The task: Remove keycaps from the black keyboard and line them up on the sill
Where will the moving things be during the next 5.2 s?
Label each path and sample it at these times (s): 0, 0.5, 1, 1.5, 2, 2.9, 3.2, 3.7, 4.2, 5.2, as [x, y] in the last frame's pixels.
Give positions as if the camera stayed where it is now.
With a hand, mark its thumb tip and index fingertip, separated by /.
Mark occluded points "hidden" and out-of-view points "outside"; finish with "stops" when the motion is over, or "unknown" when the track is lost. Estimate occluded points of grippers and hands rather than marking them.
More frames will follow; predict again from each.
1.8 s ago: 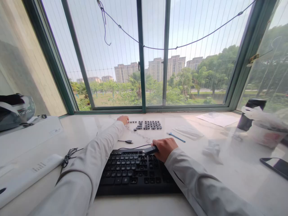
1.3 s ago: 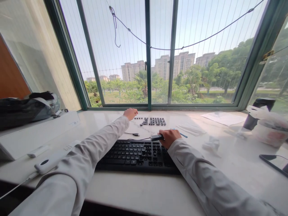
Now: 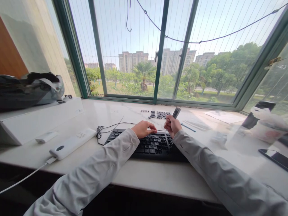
dark keycap puller with brush end: [175, 115] [170, 120] [170, 122] [171, 121] [167, 121] [167, 120] [167, 120] [168, 119] [165, 121] [163, 123]
left hand: [158, 132]/[157, 132] [157, 133]/[155, 134] [156, 132]/[155, 134] [156, 133]/[155, 134] [156, 134]/[153, 135] [157, 136]/[152, 137] [157, 134]/[152, 136] [155, 137]/[155, 137] [159, 139]/[157, 137] [158, 137]/[157, 136]
right hand: [166, 115]/[171, 121] [161, 118]/[165, 125] [161, 118]/[165, 125] [161, 119]/[165, 125] [158, 120]/[161, 126] unknown

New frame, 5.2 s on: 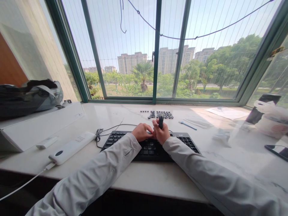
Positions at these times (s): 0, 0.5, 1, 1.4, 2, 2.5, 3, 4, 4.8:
dark keycap puller with brush end: [161, 123] [160, 124] [163, 124] [180, 111] [171, 115] [167, 117] [166, 117] [158, 132] [156, 134]
black keycap: hidden hidden [156, 138] [152, 123] [154, 122] [155, 121] [145, 119] [147, 111] [147, 112]
left hand: [157, 137]/[156, 136] [156, 137]/[156, 136] [157, 137]/[155, 136] [154, 124]/[153, 123] [157, 123]/[155, 119] [158, 125]/[154, 120] [148, 121]/[146, 119] [148, 112]/[147, 111] [149, 113]/[148, 112]

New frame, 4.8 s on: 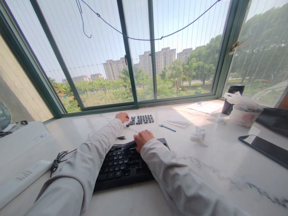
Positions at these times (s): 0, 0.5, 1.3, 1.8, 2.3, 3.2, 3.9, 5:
dark keycap puller with brush end: [130, 146] [130, 145] [144, 120] [138, 142] [142, 138] [139, 119] [130, 132] hidden
black keyboard: [128, 164] [128, 164] [128, 164] [137, 159] [138, 159] [125, 171] stops
black keycap: [128, 119] [128, 118] [119, 120] stops
left hand: [129, 120]/[129, 119] [128, 120]/[128, 118] [118, 143]/[116, 142] [92, 146]/[85, 146] [95, 143]/[89, 145] [106, 138]/[105, 143] [121, 147]/[121, 149] [119, 146]/[119, 151]
right hand: [138, 145]/[136, 140] [138, 145]/[137, 141] [134, 122]/[134, 128] [134, 149]/[141, 142] [141, 143]/[147, 142] [128, 120]/[134, 128] [122, 128]/[126, 131] unknown

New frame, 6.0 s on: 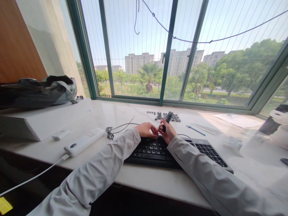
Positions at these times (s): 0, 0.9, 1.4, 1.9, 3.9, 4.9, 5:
black keycap: hidden hidden hidden hidden [160, 137] [158, 126] [157, 126]
left hand: [157, 139]/[158, 136] [159, 139]/[158, 136] [159, 138]/[157, 136] [159, 138]/[160, 137] [158, 139]/[159, 137] [157, 129]/[159, 127] [158, 129]/[159, 127]
right hand: [162, 116]/[161, 123] [160, 116]/[162, 125] [161, 117]/[165, 127] [159, 119]/[161, 128] [161, 117]/[163, 126] [160, 127]/[161, 129] [160, 127]/[161, 129]

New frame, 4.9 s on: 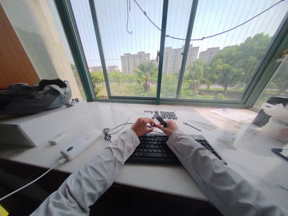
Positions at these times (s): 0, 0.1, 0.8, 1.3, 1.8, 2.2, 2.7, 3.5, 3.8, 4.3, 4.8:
dark keycap puller with brush end: [161, 121] [161, 121] [156, 126] [153, 131] [153, 132] [153, 133] [153, 132] [170, 116] [171, 117] [166, 119] [164, 120]
black keycap: [154, 125] [153, 125] [149, 124] [143, 115] [142, 111] stops
left hand: [153, 128]/[155, 126] [154, 128]/[155, 126] [150, 126]/[150, 125] [144, 115]/[143, 115] [143, 112]/[142, 111] [144, 112]/[143, 111] [143, 112]/[143, 110] [154, 126]/[151, 128] [157, 131]/[156, 131] [154, 129]/[151, 132] [153, 131]/[150, 134]
right hand: [156, 126]/[157, 127] [156, 126]/[157, 128] [160, 129]/[159, 127] [158, 133]/[157, 130] [160, 134]/[159, 131] [160, 135]/[158, 132] [160, 135]/[158, 132] [163, 115]/[162, 122] [168, 111]/[165, 120] [161, 114]/[161, 118] [159, 116]/[160, 122]

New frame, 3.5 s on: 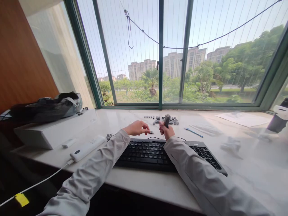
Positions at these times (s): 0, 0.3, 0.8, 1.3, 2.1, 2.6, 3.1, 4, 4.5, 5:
dark keycap puller with brush end: [166, 122] [166, 123] [162, 125] [161, 126] [156, 124] [156, 123] [154, 123] [154, 124] [153, 124] [156, 125]
left hand: [151, 131]/[149, 133] [153, 136]/[153, 137] [150, 135]/[148, 138] [150, 136]/[148, 140] [149, 143]/[149, 140] stops
right hand: [159, 121]/[159, 128] [162, 117]/[161, 126] [156, 120]/[158, 124] [156, 122]/[157, 128] [149, 120]/[152, 130] [149, 121]/[153, 129] [148, 122]/[151, 130] [148, 124]/[150, 132] stops

